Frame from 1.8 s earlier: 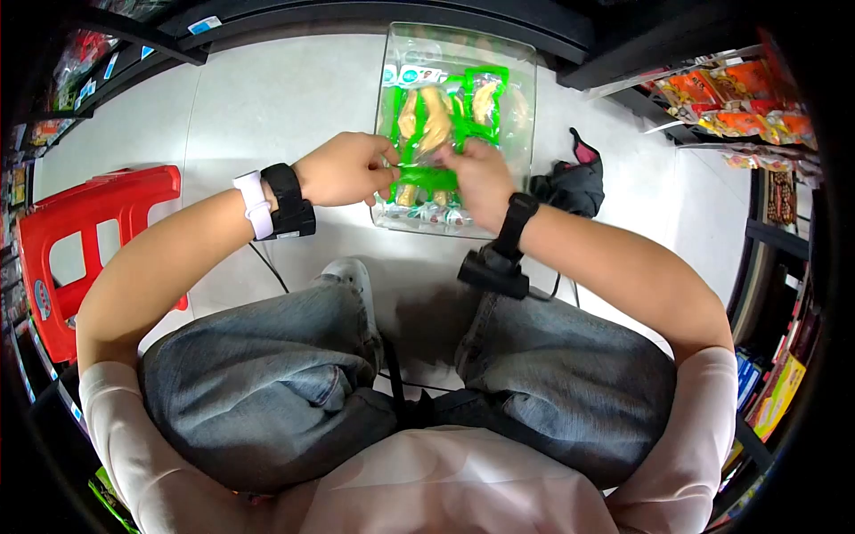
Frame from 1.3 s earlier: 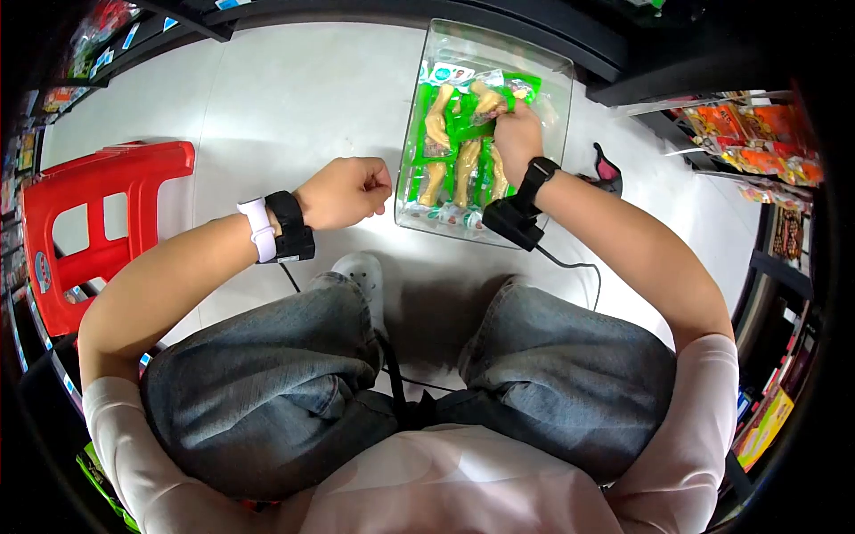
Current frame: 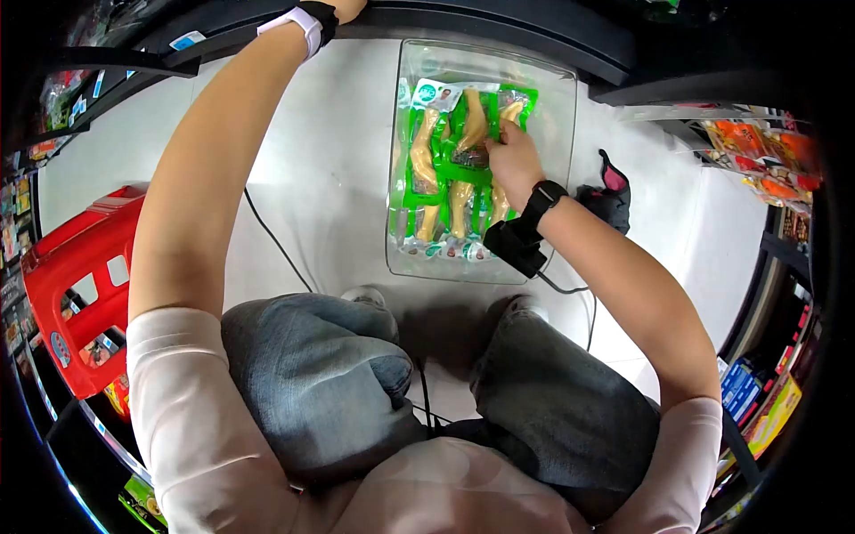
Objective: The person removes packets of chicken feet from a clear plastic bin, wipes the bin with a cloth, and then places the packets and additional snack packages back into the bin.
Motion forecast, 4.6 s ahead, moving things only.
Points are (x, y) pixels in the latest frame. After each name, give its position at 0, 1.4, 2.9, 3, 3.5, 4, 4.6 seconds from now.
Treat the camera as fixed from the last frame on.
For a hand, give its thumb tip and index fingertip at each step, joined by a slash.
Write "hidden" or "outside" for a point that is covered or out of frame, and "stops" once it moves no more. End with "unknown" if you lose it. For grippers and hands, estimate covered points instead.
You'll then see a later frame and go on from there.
clear plastic bin of green packets: (481, 160) (479, 166) (470, 151) (473, 152) (465, 135) (455, 0) outside
left hand: outside (435, 290)/(442, 283) (409, 250)/(401, 278) (411, 251)/(410, 271) (381, 282)/(387, 299) (335, 149)/(346, 172) outside
right hand: (491, 136)/(490, 122) (479, 298)/(484, 290) (505, 256)/(496, 262) (507, 259)/(494, 256) (516, 277)/(501, 270) (531, 166)/(511, 149) outside

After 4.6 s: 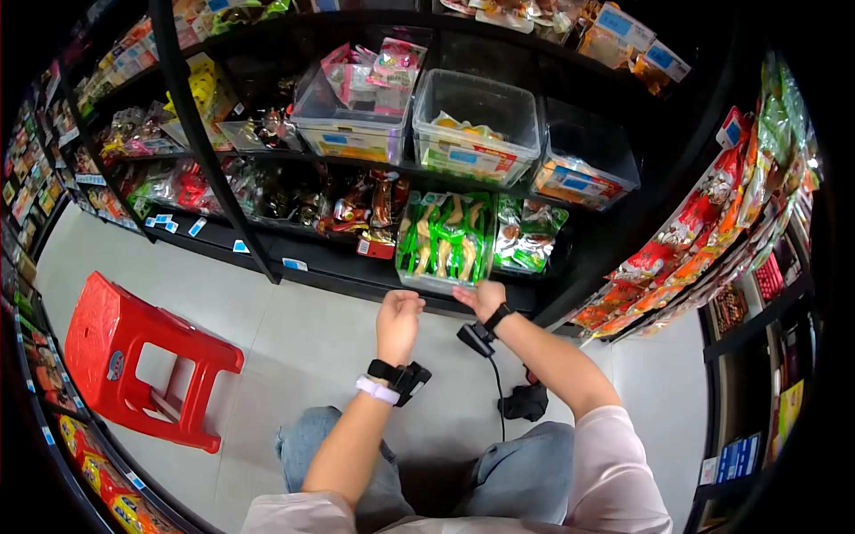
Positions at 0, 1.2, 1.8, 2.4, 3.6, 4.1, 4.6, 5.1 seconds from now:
clear plastic bin of green packets: (446, 240) (438, 230) (435, 243) (437, 242) (439, 222) (437, 215) (444, 217) (443, 217)
left hand: (414, 297)/(416, 295) (451, 288)/(453, 284) (444, 278)/(443, 277) (434, 272)/(432, 274) (435, 271)/(435, 269) (443, 273)/(443, 272) stops
right hand: (475, 283)/(470, 280) (474, 263)/(472, 264) (476, 264)/(465, 272) (485, 271)/(475, 277) (482, 256)/(477, 259) (478, 240)/(478, 242) (477, 249)/(472, 251) (471, 247)/(464, 247)

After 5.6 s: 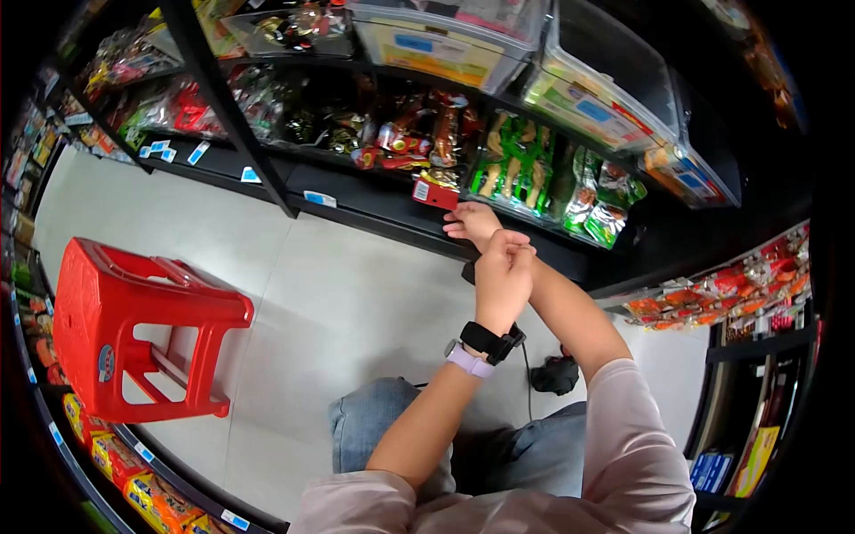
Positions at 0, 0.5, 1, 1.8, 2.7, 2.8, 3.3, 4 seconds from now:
clear plastic bin of red snack packets: (419, 139) (421, 135) (418, 136) (417, 138) (423, 141) (414, 147) (427, 221) (502, 364)
left hand: (520, 246)/(522, 240) (479, 225)/(485, 218) (454, 218)/(459, 212) (461, 216)/(468, 216) (442, 206)/(445, 207) (428, 203)/(433, 206) (263, 251)/(283, 244) (405, 298)/(420, 293)
right hand: (457, 204)/(451, 204) (432, 171)/(412, 177) (435, 171)/(421, 166) (434, 159)/(426, 158) (445, 178)/(424, 167) (441, 184)/(415, 178) (465, 299)/(453, 291) (499, 421)/(494, 410)

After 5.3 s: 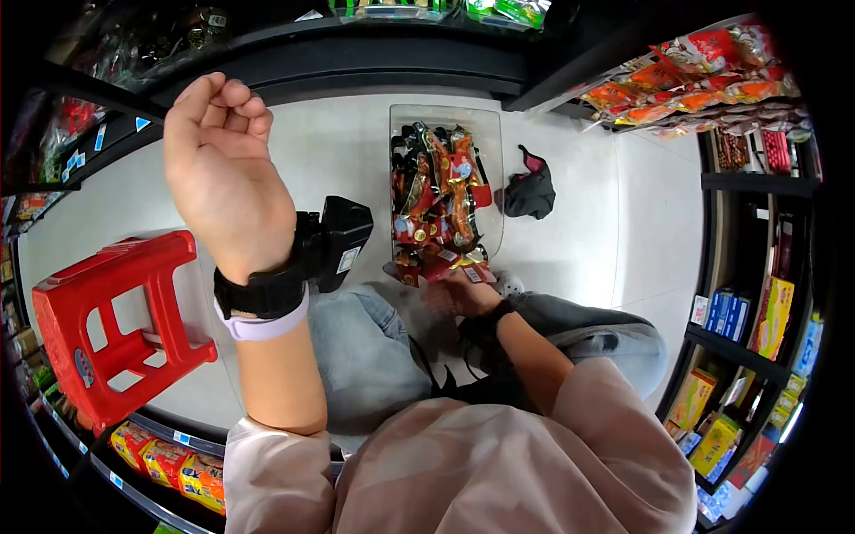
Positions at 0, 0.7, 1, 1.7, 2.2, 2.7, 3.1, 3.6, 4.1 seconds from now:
red and black chicken snack packet: (461, 210) (461, 210) (461, 210) (461, 210) (452, 147) (408, 168) (424, 164) (426, 174) (425, 159)
red and black chicken snack packet: (419, 191) (419, 191) (419, 191) (419, 191) (432, 200) (445, 209) (456, 217) (487, 178) (471, 190)
left hand: (193, 86)/(218, 75) (176, 92)/(248, 62) (146, 114)/(219, 77) (378, 193)/(402, 194) (425, 184)/(422, 166) (400, 153)/(396, 152) (414, 158)/(403, 142) (438, 170)/(435, 151) (445, 200)/(441, 185)
right hand: (445, 278)/(431, 284) (698, 148)/(689, 140) (713, 180)/(709, 176) (454, 199)/(438, 196) (451, 152)/(444, 144) (445, 244)/(436, 224) (463, 206)/(454, 198) (485, 130)/(492, 143) (479, 169)/(492, 155)

